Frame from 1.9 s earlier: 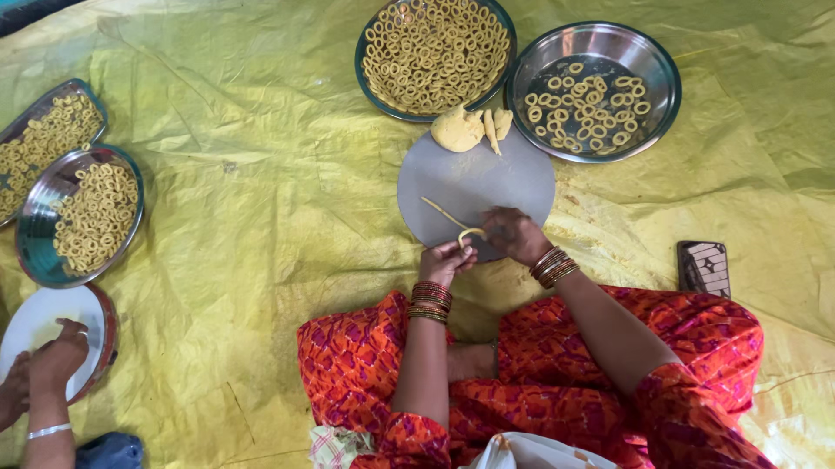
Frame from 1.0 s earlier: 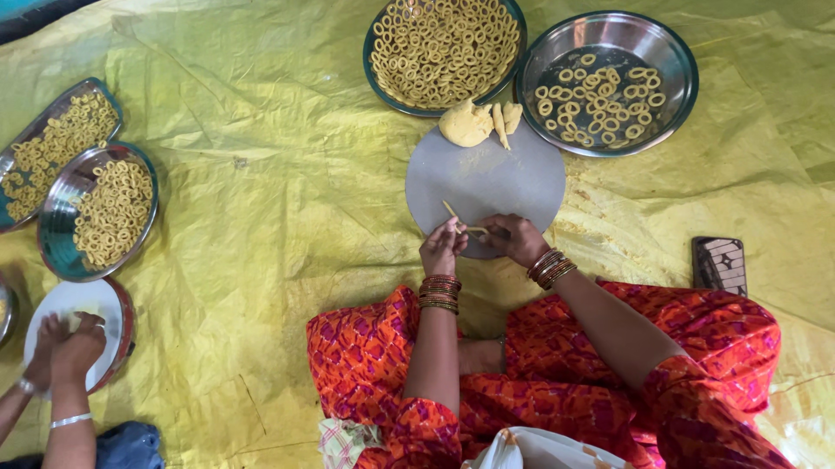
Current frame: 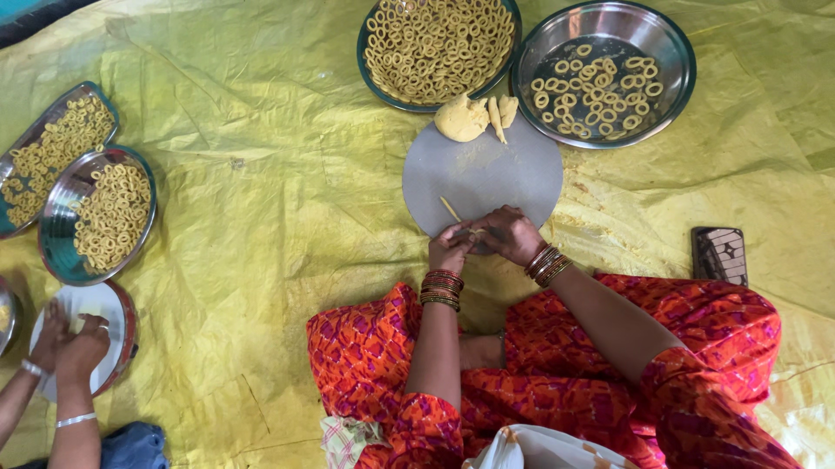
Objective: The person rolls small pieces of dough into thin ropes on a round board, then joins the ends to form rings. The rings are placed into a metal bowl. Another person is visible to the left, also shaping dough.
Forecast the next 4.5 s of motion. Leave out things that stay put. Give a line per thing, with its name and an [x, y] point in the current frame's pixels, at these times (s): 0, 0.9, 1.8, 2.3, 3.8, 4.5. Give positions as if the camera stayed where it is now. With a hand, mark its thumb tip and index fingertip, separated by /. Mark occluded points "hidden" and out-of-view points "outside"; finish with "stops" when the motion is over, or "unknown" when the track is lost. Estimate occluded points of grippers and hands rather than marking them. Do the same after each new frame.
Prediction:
thin dough rope shaped into a ring: hidden hidden [492, 202] [492, 202] [490, 224] hidden
right hand: [482, 237]/[475, 225] [504, 216]/[495, 195] [489, 222]/[480, 229] [507, 233]/[480, 230] [500, 212]/[503, 209] [502, 226]/[484, 198]

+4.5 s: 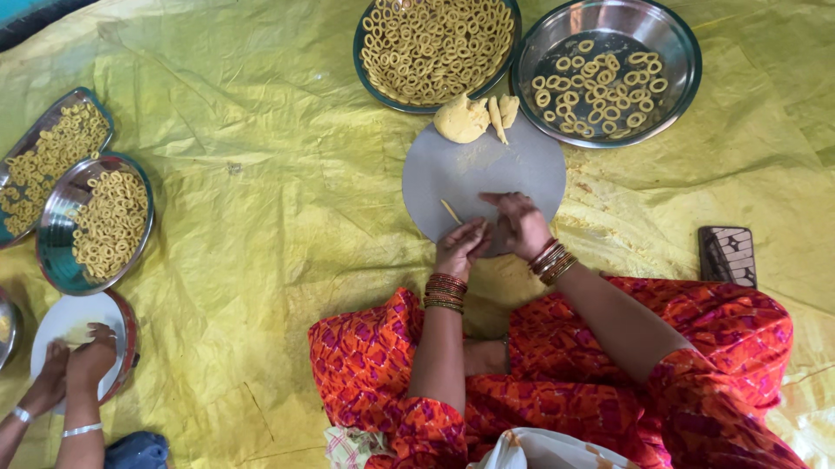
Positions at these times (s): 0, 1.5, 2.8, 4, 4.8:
thin dough rope shaped into a ring: [451, 212] hidden hidden [493, 222] [476, 236]
right hand: [502, 227]/[483, 200] [488, 235]/[484, 228] [505, 222]/[487, 207] [510, 214]/[513, 201] [493, 237]/[480, 219]

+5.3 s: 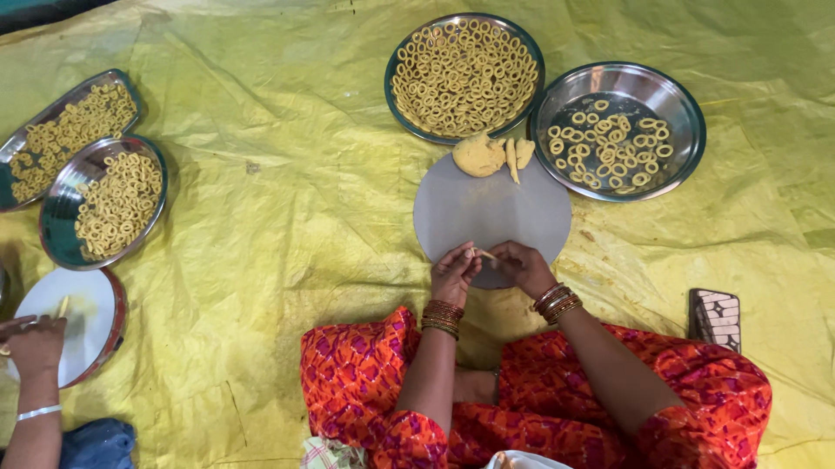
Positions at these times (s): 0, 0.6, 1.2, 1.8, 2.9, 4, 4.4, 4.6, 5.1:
thin dough rope shaped into a ring: [484, 254] hidden hidden [488, 258] [497, 262] [499, 257] [497, 264] stops
left hand: [468, 254]/[470, 244] [479, 260]/[478, 249] [485, 263]/[486, 252] [479, 256]/[485, 246] [491, 260]/[485, 238] [488, 258]/[491, 250] [492, 264]/[488, 249] stops
right hand: [495, 264]/[493, 257] [491, 266]/[487, 258] [498, 263]/[491, 255] [507, 244]/[500, 239] [504, 256]/[494, 252] [511, 256]/[501, 242] [507, 260]/[497, 246] stops

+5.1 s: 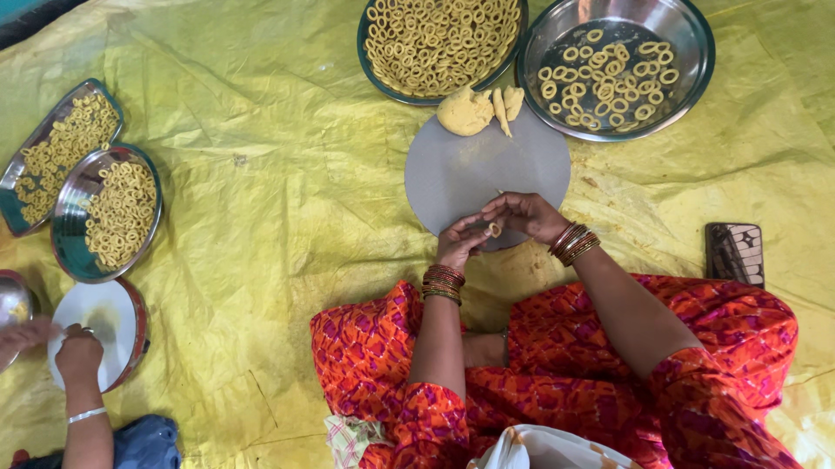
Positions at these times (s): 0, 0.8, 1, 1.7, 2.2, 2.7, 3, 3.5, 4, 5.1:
thin dough rope shaped into a ring: [501, 191] [501, 191] [501, 191] [508, 200] [488, 225] [492, 220] [490, 217] hidden hidden [491, 218]
left hand: [487, 232]/[483, 217] [483, 230]/[479, 212] [483, 228]/[478, 211] [477, 229]/[473, 219] [475, 224]/[484, 219] [484, 233]/[488, 223] [482, 231]/[482, 221] [469, 220]/[469, 214] [474, 222]/[476, 215] [482, 224]/[477, 211]
right hand: [502, 226]/[486, 211] [500, 224]/[491, 216] [503, 222]/[493, 214] [523, 209]/[527, 195] [506, 223]/[503, 218] [506, 212]/[499, 208] [504, 213]/[500, 203] [487, 231]/[480, 225] [481, 232]/[476, 222] [493, 219]/[481, 214]

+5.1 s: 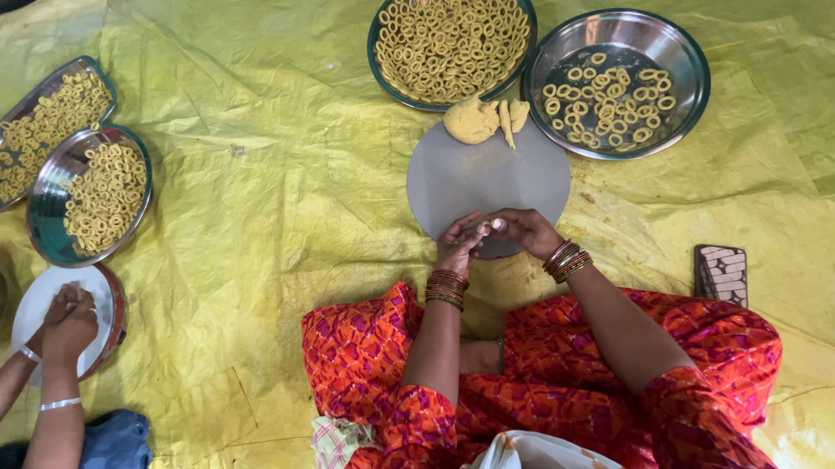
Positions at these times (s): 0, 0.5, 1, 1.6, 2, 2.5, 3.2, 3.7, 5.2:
tapered dough log: [506, 122] [506, 122] [506, 122] [506, 122] [506, 122] [506, 122] [510, 154] hidden [492, 177]
left hand: [483, 230]/[478, 216] [480, 230]/[481, 219] [475, 224]/[480, 214] [471, 222]/[471, 215] [479, 229]/[444, 193] [474, 256]/[438, 196] [479, 251]/[441, 192] [465, 251]/[444, 197] [450, 243]/[449, 192]
right hand: [498, 225]/[485, 219] [496, 235]/[487, 226] [498, 233]/[490, 225] [531, 206]/[511, 199] [590, 180]/[614, 146] [516, 159]/[522, 124] [512, 154]/[507, 142] [480, 201]/[511, 160] [481, 184]/[497, 153]

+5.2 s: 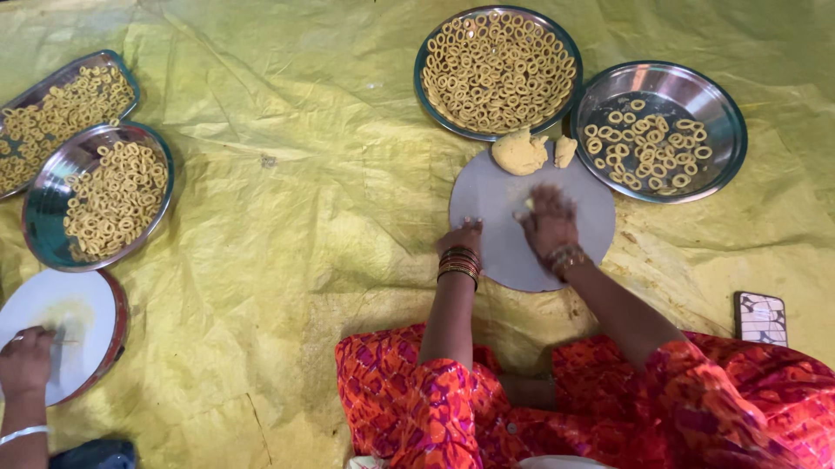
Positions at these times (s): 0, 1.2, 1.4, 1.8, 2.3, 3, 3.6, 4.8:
tapered dough log: [532, 207] [554, 245] [549, 217] [546, 256] [546, 240] [543, 249] [539, 237] hidden
left hand: [479, 270]/[478, 218] [479, 236]/[475, 222] [473, 254]/[476, 221] [477, 274]/[476, 218] [480, 275]/[477, 218] [467, 250]/[471, 223] [462, 237]/[467, 222] [515, 266]/[510, 273]
right hand: [519, 213]/[536, 184] [506, 273]/[529, 224] [502, 218]/[539, 179] [508, 310]/[527, 254] [501, 272]/[529, 222] [512, 287]/[536, 236] [505, 256]/[539, 214] [526, 277]/[522, 269]

